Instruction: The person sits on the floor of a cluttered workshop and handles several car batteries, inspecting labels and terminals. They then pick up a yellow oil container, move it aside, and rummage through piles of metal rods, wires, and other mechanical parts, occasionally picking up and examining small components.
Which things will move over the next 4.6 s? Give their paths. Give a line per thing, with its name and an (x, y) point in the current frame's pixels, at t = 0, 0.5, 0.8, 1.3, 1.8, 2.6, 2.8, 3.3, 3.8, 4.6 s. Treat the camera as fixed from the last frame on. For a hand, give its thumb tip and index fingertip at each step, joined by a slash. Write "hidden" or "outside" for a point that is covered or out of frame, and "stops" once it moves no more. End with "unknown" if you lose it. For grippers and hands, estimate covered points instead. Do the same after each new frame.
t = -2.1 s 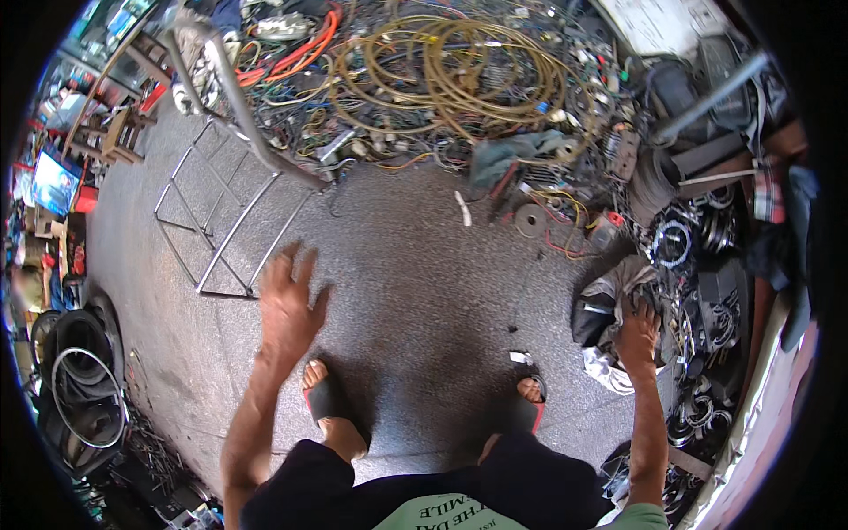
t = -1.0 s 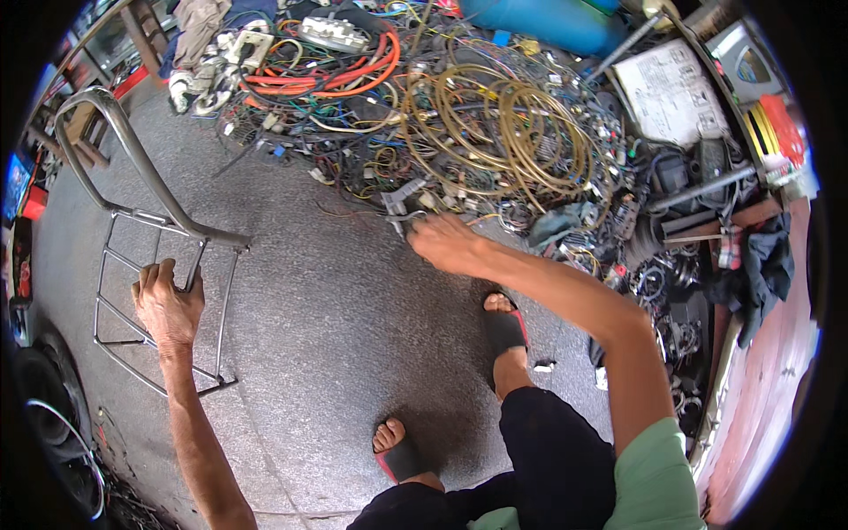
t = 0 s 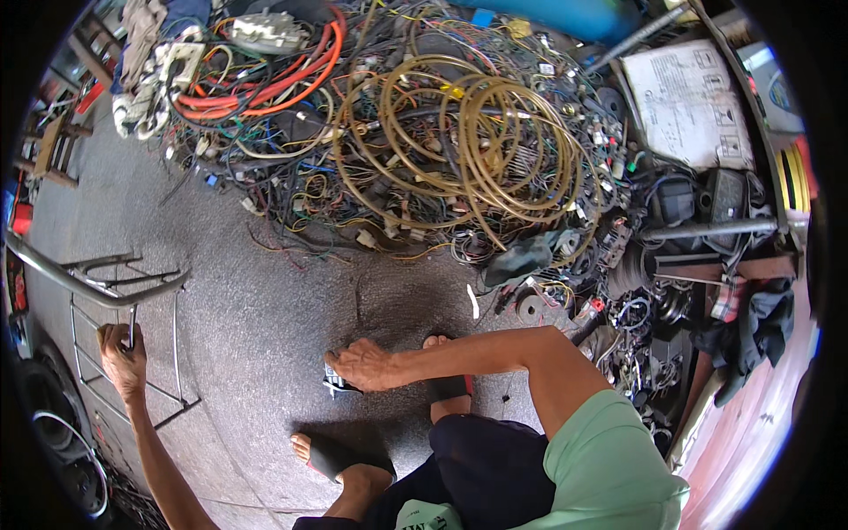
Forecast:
chrome tubular metal rack: (122, 311) (124, 305) (125, 303) (124, 306) (124, 308) (124, 309) (126, 306) (125, 308) (113, 317) (103, 312)
grey pistol-shaped metal part: (337, 379) (407, 321) (407, 321) (407, 321) (407, 321) (407, 321) (407, 321) (407, 321) (400, 323) (520, 174)
coil of yellowish translucent hose: (484, 143) (484, 143) (476, 132) (441, 107) (439, 139) (516, 116) (521, 146) (503, 96) (506, 150) (506, 150)
left hand: (132, 328)/(127, 333) (131, 325)/(127, 332) (134, 324)/(129, 331) (132, 325)/(128, 333) (132, 325)/(129, 333) (130, 326)/(123, 327) (132, 323)/(126, 325) (132, 327)/(127, 328) (137, 327)/(133, 331) (151, 332)/(139, 324)
right hand: (353, 374)/(334, 354) (415, 270)/(419, 225) (456, 207)/(473, 150) (452, 167)/(457, 130) (440, 205)/(450, 189) (584, 144)/(574, 127) (553, 207)/(543, 188) (554, 149)/(558, 134) (427, 315)/(410, 289) (533, 192)/(540, 151)

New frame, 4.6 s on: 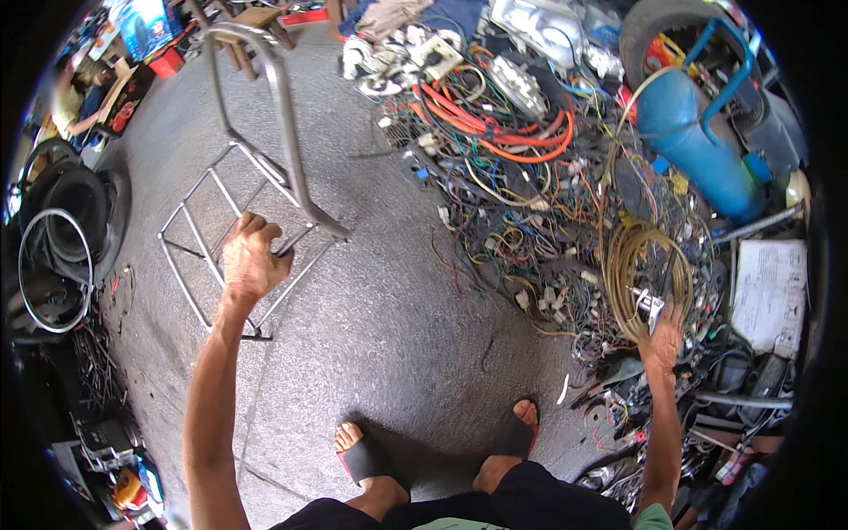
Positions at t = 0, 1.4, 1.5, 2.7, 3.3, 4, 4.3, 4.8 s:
chrome tubular metal rack: (258, 199) (276, 202) (278, 199) (357, 166) (352, 165) (335, 154) (343, 152) (343, 124)
left hand: (286, 251)/(278, 236) (157, 465)/(144, 452) (151, 461)/(138, 448) (64, 235)/(67, 236) (105, 273)/(99, 269) (103, 261)/(101, 252) (117, 225)/(117, 218) (118, 225)/(117, 224)
right hand: (647, 323)/(667, 294) (213, 208)/(209, 200) (217, 207)/(212, 199) (239, 224)/(244, 225) (245, 223)/(253, 217) (250, 221)/(261, 215) (268, 235)/(278, 225) (281, 233)/(288, 232)

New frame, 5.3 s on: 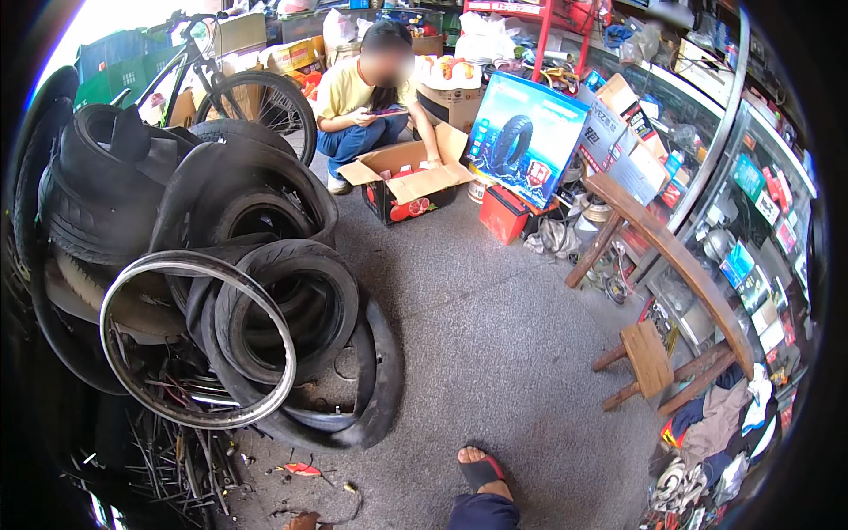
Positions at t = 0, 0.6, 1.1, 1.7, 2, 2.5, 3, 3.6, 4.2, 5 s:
small dark metal socket piece: hidden hidden hidden hidden hidden hidden hidden hidden (248, 480) (251, 458)
left hand: (334, 525)/(319, 513) outside (275, 491)/(280, 494) (431, 439)/(421, 428) (385, 429)/(369, 405) (380, 426)/(369, 402) (372, 430)/(359, 402) (371, 407)/(351, 402) (412, 414)/(392, 402) (259, 462)/(252, 463)
right hand: outside (444, 468)/(445, 470) (433, 479)/(436, 479) (446, 465)/(448, 462) (461, 444)/(473, 440) (384, 338)/(391, 329) (374, 312)/(383, 309) (379, 278)/(387, 273) (423, 299)/(421, 289) (420, 364)/(416, 355)

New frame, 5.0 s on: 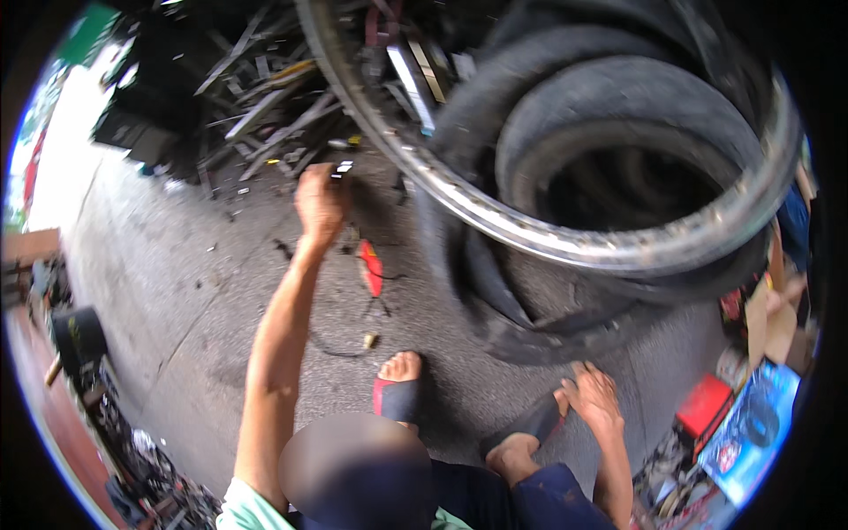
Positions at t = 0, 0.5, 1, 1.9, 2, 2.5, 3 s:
small dark metal socket piece: (341, 171) (417, 271) (454, 294) (518, 313) (518, 311) hidden hidden
left hand: (344, 178)/(335, 169) (405, 251)/(411, 252) (427, 280)/(431, 282) (485, 301)/(491, 298) (487, 305)/(492, 309) (482, 306)/(489, 311) (355, 302)/(349, 303)
right hand: (566, 385)/(576, 372) (561, 354)/(566, 338) (510, 269)/(509, 243) (502, 322)/(510, 296) (506, 320)/(506, 305) (590, 259)/(578, 259) (549, 301)/(552, 306)

